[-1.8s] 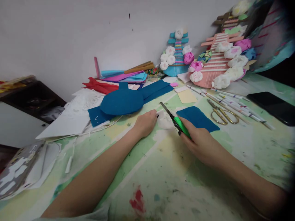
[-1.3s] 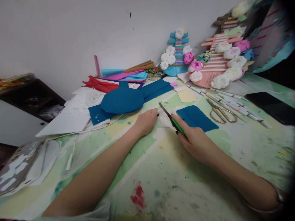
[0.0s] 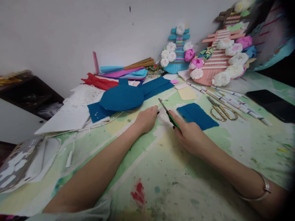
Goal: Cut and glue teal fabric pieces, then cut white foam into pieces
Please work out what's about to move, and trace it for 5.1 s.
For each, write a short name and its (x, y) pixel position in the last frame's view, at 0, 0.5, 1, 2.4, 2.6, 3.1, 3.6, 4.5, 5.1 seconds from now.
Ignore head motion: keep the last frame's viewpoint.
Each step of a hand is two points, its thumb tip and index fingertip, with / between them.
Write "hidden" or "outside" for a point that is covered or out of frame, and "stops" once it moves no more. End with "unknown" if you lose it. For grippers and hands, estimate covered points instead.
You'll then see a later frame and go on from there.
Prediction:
green utility knife: (175, 123) (173, 123) (174, 123) (171, 122) (171, 122) (172, 124) (173, 127) (177, 131) (179, 128)
small white foam piece: (161, 112) (161, 112) (161, 111) (161, 112) (161, 112) (161, 112) (161, 112) (161, 112) (159, 106)
left hand: (157, 113)/(156, 114) (158, 113)/(156, 114) (158, 113)/(156, 114) (157, 112)/(156, 113) (158, 112)/(156, 113) (157, 112)/(156, 113) (157, 112)/(156, 113) (158, 112)/(156, 113) (161, 106)/(163, 108)
right hand: (176, 127)/(169, 112) (177, 128)/(169, 112) (178, 129)/(170, 113) (176, 127)/(168, 111) (175, 128)/(168, 111) (177, 130)/(169, 114) (178, 132)/(169, 117) (182, 138)/(172, 121) (181, 129)/(175, 118)

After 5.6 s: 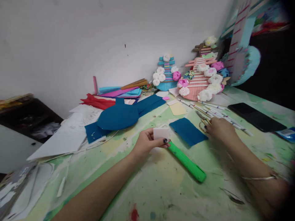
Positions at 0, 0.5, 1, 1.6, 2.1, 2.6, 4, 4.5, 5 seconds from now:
small white foam piece: (161, 134) (159, 134) (157, 134) (159, 137) (156, 137) (156, 138) (155, 141) (156, 142) (153, 137)
gold scissors: (204, 121) (207, 119) (173, 140) (174, 139) (177, 139) (175, 142) (176, 147) (176, 147) (190, 131)
left hand: (168, 140)/(165, 134) (164, 137)/(158, 136) (160, 138)/(164, 135) (161, 139)/(165, 139) (163, 146)/(166, 147) (161, 149)/(166, 150) (161, 153)/(168, 154) (161, 154)/(168, 154) (158, 139)/(163, 145)
right hand: (210, 123)/(213, 126) (207, 124)/(211, 119) (167, 150)/(172, 144) (168, 150)/(176, 147) (172, 151)/(177, 139) (172, 154)/(176, 145) (170, 158)/(175, 154) (170, 161)/(178, 156) unknown

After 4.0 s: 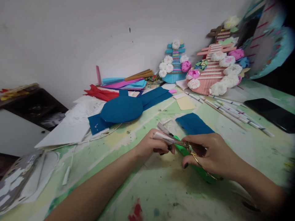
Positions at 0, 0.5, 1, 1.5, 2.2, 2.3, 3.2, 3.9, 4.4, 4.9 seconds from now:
green utility knife: (186, 153) (186, 153) (186, 153) (186, 153) (180, 135) (179, 135) (176, 140) (174, 139) stops
small white foam piece: (162, 138) (162, 138) (160, 133) (153, 125) (150, 126) (150, 125) (156, 127) stops
gold scissors: (186, 145) (186, 146) (202, 128) (212, 116) (220, 123) stops
left hand: (169, 150)/(176, 152) (168, 152)/(176, 153) (165, 135)/(171, 142) (147, 113)/(165, 125) (152, 122)/(153, 121) (152, 121)/(152, 120) (155, 125)/(156, 126) stops

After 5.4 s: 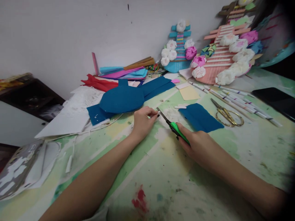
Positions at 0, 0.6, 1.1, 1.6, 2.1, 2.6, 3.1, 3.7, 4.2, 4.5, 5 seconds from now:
green utility knife: (178, 131) (178, 131) (176, 130) (173, 127) (172, 127) (175, 131) (181, 137) (188, 124) (182, 128) (180, 127) (179, 126)
left hand: (158, 114)/(159, 115) (158, 114)/(159, 115) (158, 114)/(159, 116) (159, 115)/(160, 116) (159, 115)/(160, 116) (158, 114)/(159, 115) (156, 114)/(156, 114) (154, 111)/(153, 109) (156, 117)/(160, 116) (158, 115)/(160, 117) (158, 115)/(159, 118)
right hand: (180, 138)/(175, 125) (180, 138)/(176, 127) (179, 137)/(175, 126) (176, 134)/(172, 123) (175, 133)/(172, 121) (179, 139)/(175, 126) (186, 144)/(180, 133) (189, 132)/(184, 121) (184, 135)/(179, 120) (183, 136)/(177, 121) (181, 135)/(176, 120)

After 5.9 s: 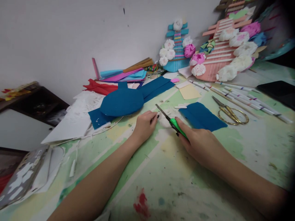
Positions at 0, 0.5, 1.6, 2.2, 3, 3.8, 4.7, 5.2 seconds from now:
green utility knife: (178, 127) (177, 127) (178, 130) (179, 132) (176, 129) (185, 134) (195, 118) (195, 133)
small white foam piece: (160, 116) (160, 116) (160, 116) (160, 116) (160, 116) (159, 117) (157, 114) (166, 123)
left hand: (157, 116)/(160, 120) (157, 116)/(160, 119) (157, 116)/(158, 121) (157, 116)/(159, 120) (158, 116)/(159, 121) (157, 115)/(158, 120) (161, 113)/(156, 111) (176, 129)/(175, 124)
right hand: (181, 135)/(175, 121) (181, 134)/(175, 120) (182, 137)/(176, 123) (183, 139)/(177, 126) (180, 135)/(174, 123) (191, 141)/(183, 133) (195, 128)/(191, 123) (185, 139)/(198, 139)

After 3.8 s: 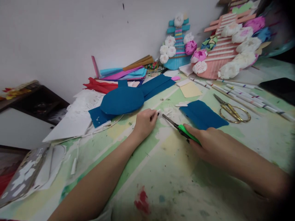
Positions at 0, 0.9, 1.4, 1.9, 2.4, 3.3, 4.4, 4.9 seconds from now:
green utility knife: (186, 133) (196, 116) (196, 131) (197, 132) (197, 135) (194, 140) (193, 142) (195, 139)
small white foam piece: (159, 115) (157, 112) (167, 121) (169, 125) (167, 124) (166, 131) stops
left hand: (158, 113)/(158, 118) (161, 111)/(157, 109) (177, 127)/(176, 122) (179, 133)/(178, 129) (178, 131)/(176, 129) (184, 150)/(166, 138) (185, 151)/(166, 140) (179, 155)/(165, 139)
right hand: (191, 140)/(184, 131) (196, 126)/(192, 121) (186, 137)/(199, 137) (187, 139)/(202, 139) (187, 139)/(201, 140) (184, 145)/(198, 143) (183, 147)/(199, 145) (185, 143)/(201, 143)

